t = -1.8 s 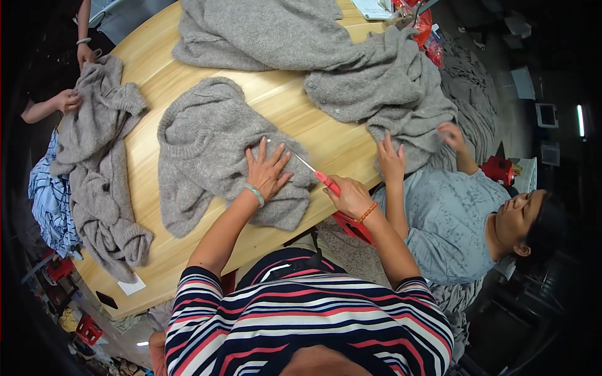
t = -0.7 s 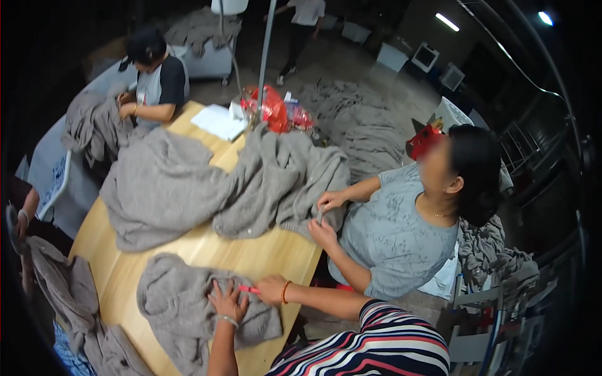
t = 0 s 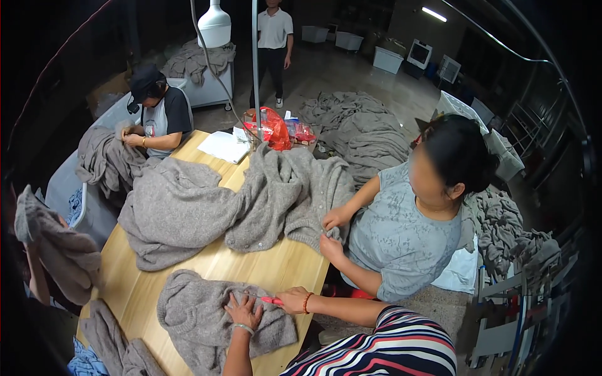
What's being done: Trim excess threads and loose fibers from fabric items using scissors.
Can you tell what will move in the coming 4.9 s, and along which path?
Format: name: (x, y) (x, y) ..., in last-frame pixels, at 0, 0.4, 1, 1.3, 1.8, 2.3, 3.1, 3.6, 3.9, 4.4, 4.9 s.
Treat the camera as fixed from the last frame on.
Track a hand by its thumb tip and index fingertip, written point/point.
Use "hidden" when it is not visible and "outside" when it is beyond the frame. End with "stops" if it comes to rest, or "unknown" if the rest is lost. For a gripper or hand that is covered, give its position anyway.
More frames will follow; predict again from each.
red-handled scissors: (269, 300) (278, 296) (271, 307) (274, 303) (282, 303) (276, 305) (280, 307) (282, 306) (277, 313) (267, 310) (274, 318)
grey knit cardigan: (216, 318) (221, 322) (222, 327) (221, 326) (223, 327) (223, 328) (222, 327) (222, 328) (226, 333) stops
left hand: (262, 307)/(255, 299) (264, 305)/(254, 294) (266, 310)/(252, 298) (267, 311)/(255, 300) (266, 311)/(256, 301) (268, 314)/(260, 304) (266, 315)/(258, 310) (260, 314)/(253, 305) (247, 316)/(235, 305) stops
right hand: (281, 305)/(282, 300) (287, 303)/(288, 297) (281, 312)/(283, 307) (284, 308)/(286, 303) (290, 308)/(294, 303) (285, 312)/(288, 307) (295, 311)/(296, 309) (292, 310)/(290, 304) (288, 317)/(287, 311) (278, 314)/(281, 311) (282, 321)/(285, 318)

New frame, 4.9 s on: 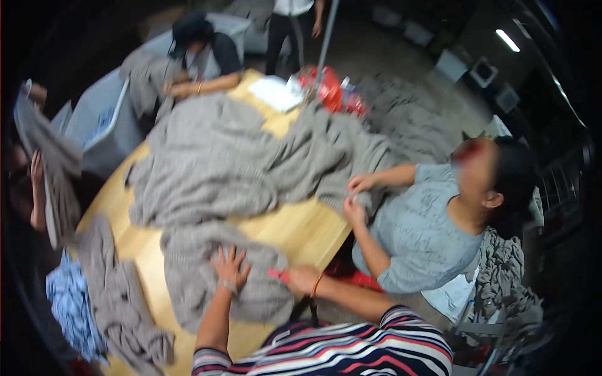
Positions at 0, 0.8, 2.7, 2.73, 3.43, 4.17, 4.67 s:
red-handled scissors: (277, 274) (283, 268) (227, 248) (226, 246) (226, 226) (286, 299) (321, 283)
grey knit cardigan: (224, 277) (224, 270) (230, 270) (230, 270) (202, 297) (242, 269) (239, 276)
left hand: (250, 267)/(244, 252) (217, 247)/(208, 233) (173, 273)/(156, 242) (172, 275)/(155, 245) (85, 289)/(68, 269) (187, 293)/(181, 282) (187, 296)/(187, 290)
right hand: (284, 280)/(288, 278) (295, 276)/(293, 270) (242, 283)/(232, 261) (241, 284)/(230, 261) (234, 247)/(236, 242) (308, 304)/(307, 301) (323, 283)/(324, 274)

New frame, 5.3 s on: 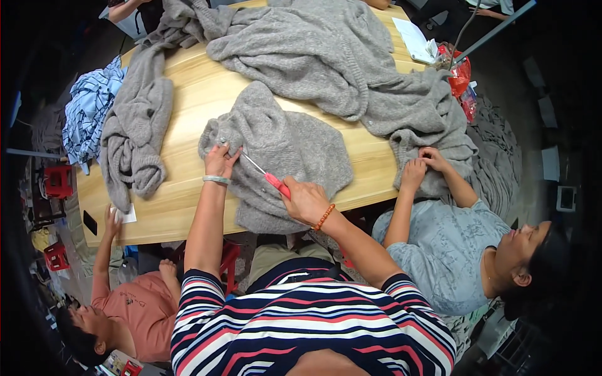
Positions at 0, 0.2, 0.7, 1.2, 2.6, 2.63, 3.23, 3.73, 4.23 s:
red-handled scissors: (272, 180) (273, 180) (271, 187) (285, 202) (309, 220) (309, 219) (314, 214) (308, 211) (307, 212)
grey knit cardigan: (277, 155) (275, 155) (278, 152) (273, 146) (274, 162) (269, 164) (268, 158) (265, 158) (260, 154)
left hand: (227, 142)/(226, 139) (223, 139)/(224, 137) (216, 147)/(221, 143) (228, 140)/(233, 134) (242, 165)/(244, 169) (245, 162)/(246, 167) (245, 173)/(238, 173) (245, 164)/(245, 162) (253, 175)/(254, 175)
right hand: (282, 195)/(288, 189) (283, 194)/(289, 188) (286, 203)/(285, 195) (293, 213)/(293, 208) (319, 236)/(318, 229) (321, 237)/(319, 229) (322, 225)/(323, 219) (318, 221)/(320, 215) (312, 224)/(315, 217)

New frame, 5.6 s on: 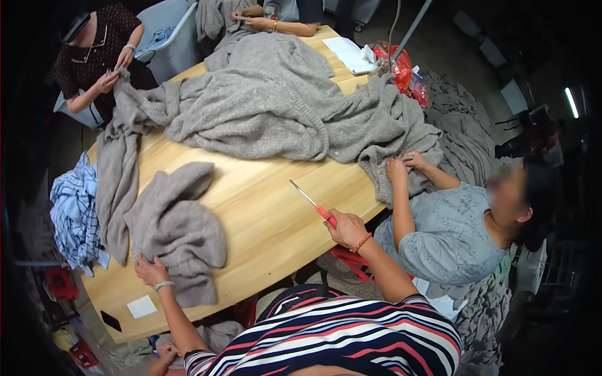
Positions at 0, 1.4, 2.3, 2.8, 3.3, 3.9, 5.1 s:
red-handled scissors: (322, 211) (341, 198) (315, 228) (284, 209) (294, 225) (305, 190) (280, 284)
grey knit cardigan: (177, 233) (157, 246) stops
grey knit cardigan: (249, 118) (244, 123) (247, 191) (247, 187) (246, 191) (238, 193) (224, 211)
left hand: (153, 259)/(140, 253) (260, 114)/(270, 99) (276, 222)/(268, 202) (281, 222)/(277, 202) (279, 221)/(277, 201) (242, 225)/(232, 223) (281, 206)/(264, 194)
right hand: (324, 224)/(329, 218) (345, 208)/(346, 202) (324, 237)/(325, 232) (293, 220)/(297, 218) (301, 238)/(307, 236) (308, 205)/(315, 195) (292, 293)/(283, 280)

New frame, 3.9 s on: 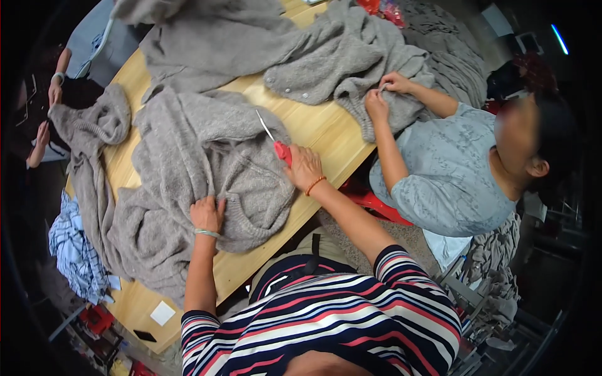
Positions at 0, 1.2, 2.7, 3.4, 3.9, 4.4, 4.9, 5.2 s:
red-handled scissors: (279, 148) (271, 265) (263, 239) (257, 253) (230, 218) (243, 236) (251, 219) (241, 197)
grey knit cardigan: (216, 164) (203, 192) (200, 197) (202, 201) (204, 198) (205, 196) (202, 205) (179, 253)
left hand: (223, 202)/(214, 203) (258, 172)/(237, 163) (197, 225)/(186, 227) (199, 243)/(196, 232) (174, 200)/(173, 197) (187, 217)/(190, 216) (219, 255)/(207, 245) (161, 289)/(148, 271)
right hand: (287, 164)/(292, 151) (286, 272)/(272, 261) (277, 240)/(268, 234) (271, 251)/(269, 245) (244, 224)/(244, 215) (256, 237)/(258, 229) (267, 226)/(267, 218) (258, 209)/(250, 198)

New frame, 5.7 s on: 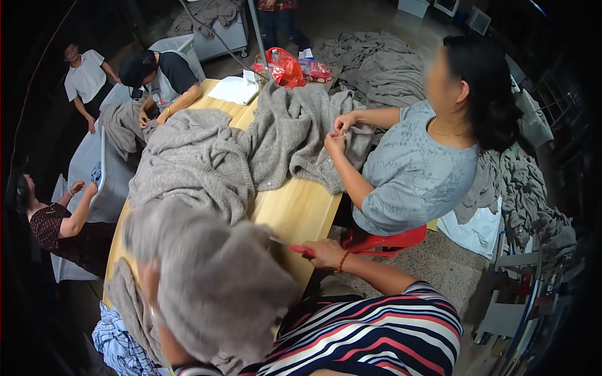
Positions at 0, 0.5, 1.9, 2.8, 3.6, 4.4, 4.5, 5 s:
red-handled scissors: (297, 248) (356, 203) (301, 253) (276, 259) (242, 278) (267, 278) (263, 276) (245, 272)
grey knit cardigan: (212, 277) (293, 88) (298, 133) stops
grey knit cardigan: (193, 169) (193, 169) (197, 231) (203, 237) (208, 245) (205, 249) (204, 246) (206, 240)
left hand: (173, 252)/(159, 208) (262, 39)/(265, 29) (246, 283)/(230, 278) (201, 273)/(197, 268) (224, 282)/(221, 278) (221, 289)/(214, 287) (203, 278)/(195, 277) (201, 265)/(202, 266)
right hand: (307, 257)/(303, 249) (350, 210)/(350, 203) (305, 260)/(302, 251) (282, 264)/(277, 256) (253, 282)/(255, 275) (275, 281)/(272, 274) (271, 279)/(269, 273) (253, 277)/(251, 269)

